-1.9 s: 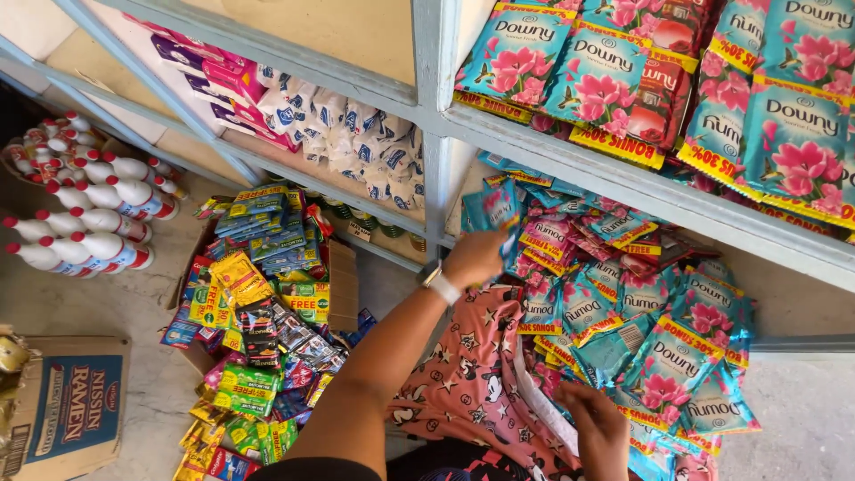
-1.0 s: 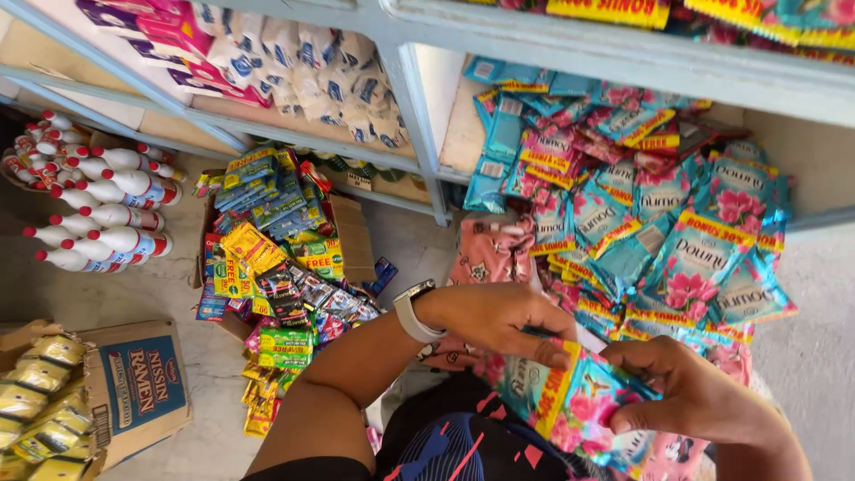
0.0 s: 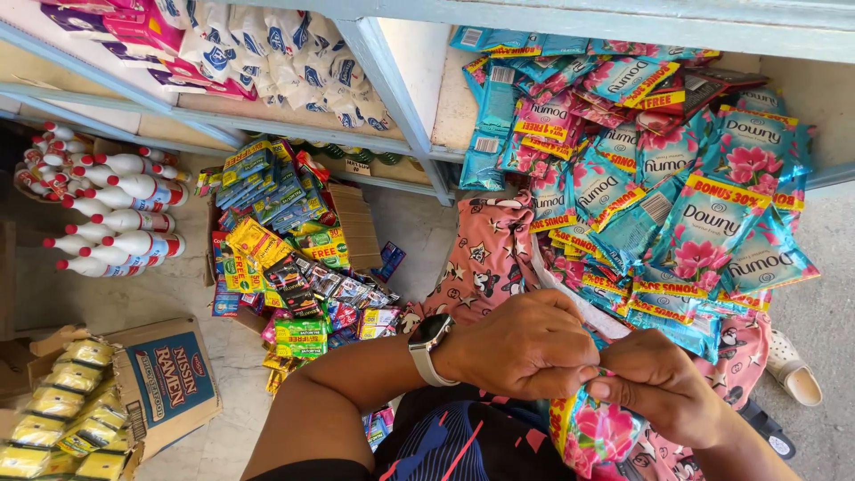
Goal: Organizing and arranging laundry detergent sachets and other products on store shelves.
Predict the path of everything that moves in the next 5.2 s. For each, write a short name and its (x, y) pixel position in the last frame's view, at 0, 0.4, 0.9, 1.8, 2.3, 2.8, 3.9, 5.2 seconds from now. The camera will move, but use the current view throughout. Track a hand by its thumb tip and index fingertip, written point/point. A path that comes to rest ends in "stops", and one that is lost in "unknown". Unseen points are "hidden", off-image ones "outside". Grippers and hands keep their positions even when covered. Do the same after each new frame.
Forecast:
teal Downy sachet strip: (594, 421) (625, 275) (551, 346) (580, 402) (581, 407) (606, 333) (530, 343) (566, 411)
left hand: (585, 387)/(580, 372) (561, 324)/(593, 255) (584, 326)/(581, 323) (583, 374)/(585, 355) (586, 374)/(584, 359) (505, 323)/(508, 310) (527, 339)/(509, 305) (568, 383)/(571, 368)
right hand: (594, 392)/(589, 389) (669, 303)/(661, 292) (599, 321)/(597, 272) (598, 367)/(595, 365) (615, 376)/(615, 370) (791, 388)/(775, 336) (553, 347)/(555, 343) (580, 387)/(592, 394)

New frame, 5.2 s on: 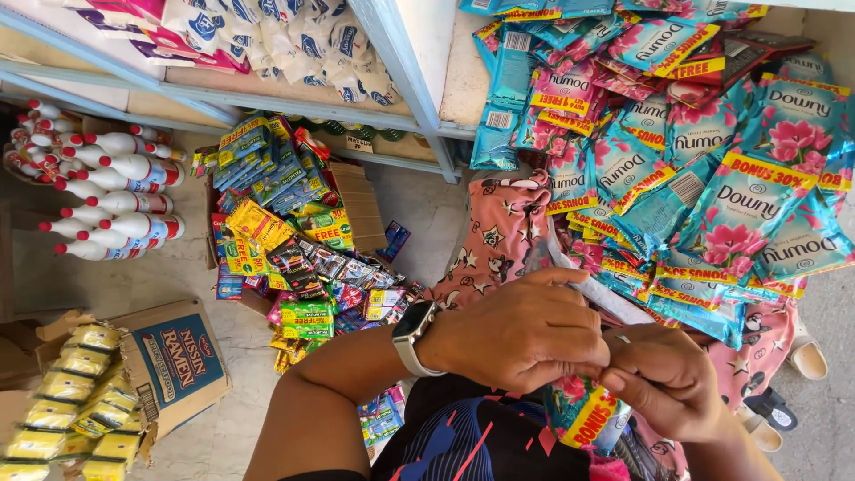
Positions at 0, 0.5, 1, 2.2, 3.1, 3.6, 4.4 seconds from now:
teal Downy sachet strip: (588, 408) (583, 392) (585, 386) (581, 396) (604, 348) (603, 338) (708, 180)
left hand: (591, 381)/(595, 366) (595, 352)/(594, 338) (595, 361)/(587, 345) (580, 382)/(572, 370) (573, 361)/(573, 321) (565, 367)/(565, 318) (546, 279)/(545, 256)
right hand: (601, 381)/(614, 388) (623, 358)/(617, 364) (614, 364)/(612, 357) (595, 385)/(621, 383) (603, 345)/(614, 351) (584, 369)/(593, 356) outside/(849, 74)

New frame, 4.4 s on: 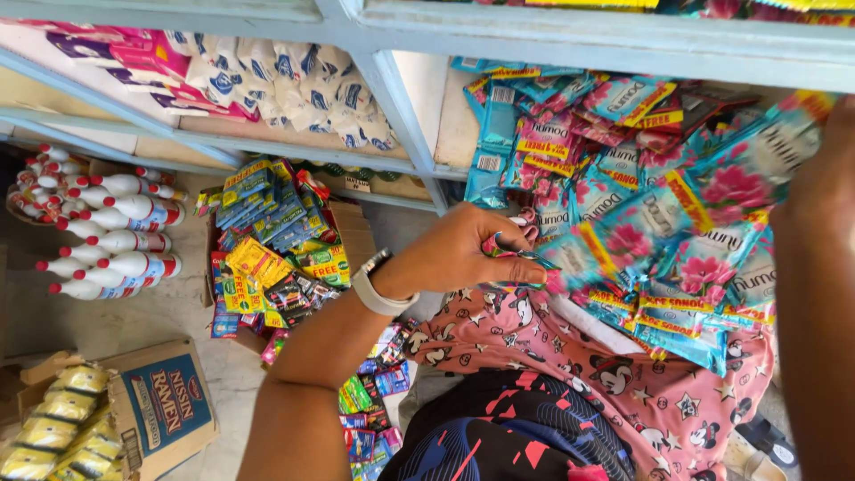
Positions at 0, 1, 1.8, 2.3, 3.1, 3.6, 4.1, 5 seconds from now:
teal Downy sachet strip: (681, 203) (714, 23) outside outside outside hidden hidden hidden
teal Downy sachet strip: hidden hidden hidden hidden (610, 229) (549, 369) (567, 387) (562, 371)
left hand: (537, 289)/(536, 270) (545, 82)/(596, 43) outside (699, 142)/(740, 117) (568, 266)/(582, 221) (568, 344)/(566, 337) (561, 344)/(565, 338) (572, 328)/(563, 327)
right hand: (822, 122)/(803, 116) (735, 102)/(820, 42) outside (728, 160)/(735, 159) (610, 294)/(616, 300) (587, 348)/(592, 360) (588, 360)/(591, 372) (581, 340)/(580, 330)

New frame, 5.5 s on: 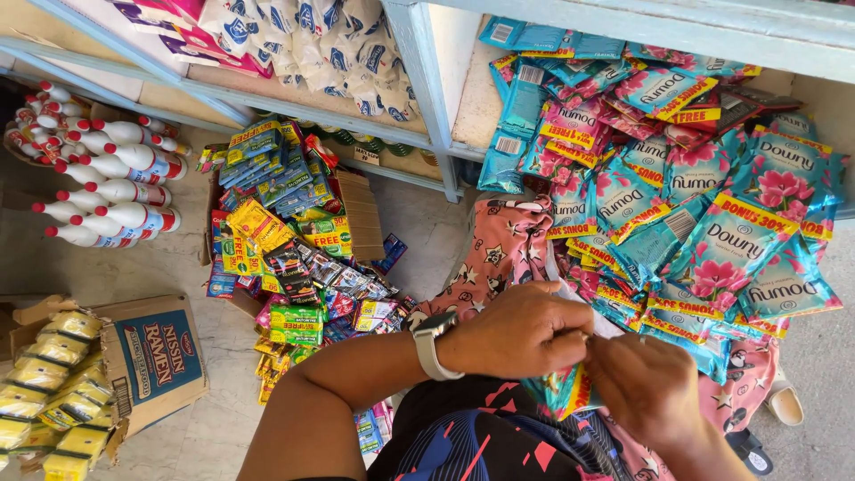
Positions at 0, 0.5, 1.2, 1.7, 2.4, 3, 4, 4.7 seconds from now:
teal Downy sachet strip: (564, 390) (602, 283) (561, 388) (575, 384) (558, 384) (578, 413) (577, 419) (572, 390)
left hand: (579, 342)/(567, 342) (580, 319)/(591, 291) (564, 365)/(577, 335) (582, 365)/(570, 342) (573, 339)/(557, 333) (583, 396)/(579, 379) (572, 419)/(561, 401) (558, 412)/(563, 366)
right hand: (591, 359)/(593, 344) (637, 316)/(633, 308) (587, 372)/(588, 364) (600, 369)/(606, 363) (597, 365)/(601, 352) (597, 389)/(604, 386) (584, 415)/(601, 414) (562, 413)/(562, 398)

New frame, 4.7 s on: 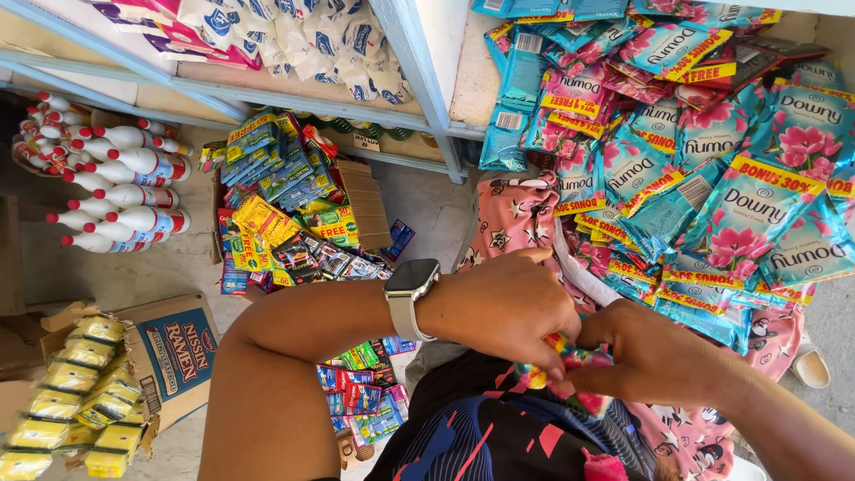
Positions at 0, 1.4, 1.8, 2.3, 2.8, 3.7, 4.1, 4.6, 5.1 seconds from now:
teal Downy sachet strip: (572, 371) (570, 385) (648, 384) (651, 276) outside outside outside outside outside
single teal Downy sachet: hidden hidden (508, 359) (490, 73) stops
left hand: (557, 394)/(562, 348) (557, 420)/(559, 396) (532, 382)/(524, 366) (624, 221)/(604, 188) (582, 67)/(641, 20) outside outside (545, 139)/(547, 121) (551, 95)/(539, 103)
right hand: (561, 396)/(562, 380) (600, 419)/(592, 395) (663, 396)/(640, 386) (695, 256)/(680, 244) outside outside outside (623, 231)/(617, 216) (603, 284)/(602, 275)

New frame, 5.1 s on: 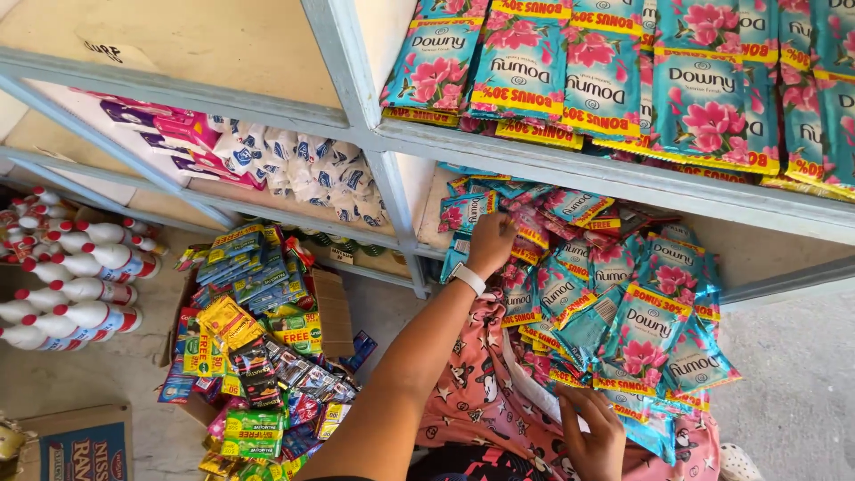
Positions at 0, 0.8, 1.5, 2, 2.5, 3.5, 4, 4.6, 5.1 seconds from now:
pink Downy sachet strip: (528, 230) (560, 339) (657, 409) (663, 399) (670, 386) (594, 296) (594, 294) (573, 252) (573, 252)
teal Downy sachet strip with yellow bands: hidden (522, 264) (522, 264) (522, 264) (522, 264) (522, 264) (522, 264) (519, 287) (563, 373)
left hand: (517, 228)/(507, 233) (610, 361)/(606, 339) (524, 271)/(511, 228) (507, 147)/(505, 142) (527, 312)/(527, 268) (588, 397)/(596, 373) (435, 329)/(435, 319) (523, 305)/(513, 282) (509, 460)/(526, 451)
right hand: (563, 398)/(562, 388) (550, 357)/(556, 339) (704, 465)/(708, 431) unknown

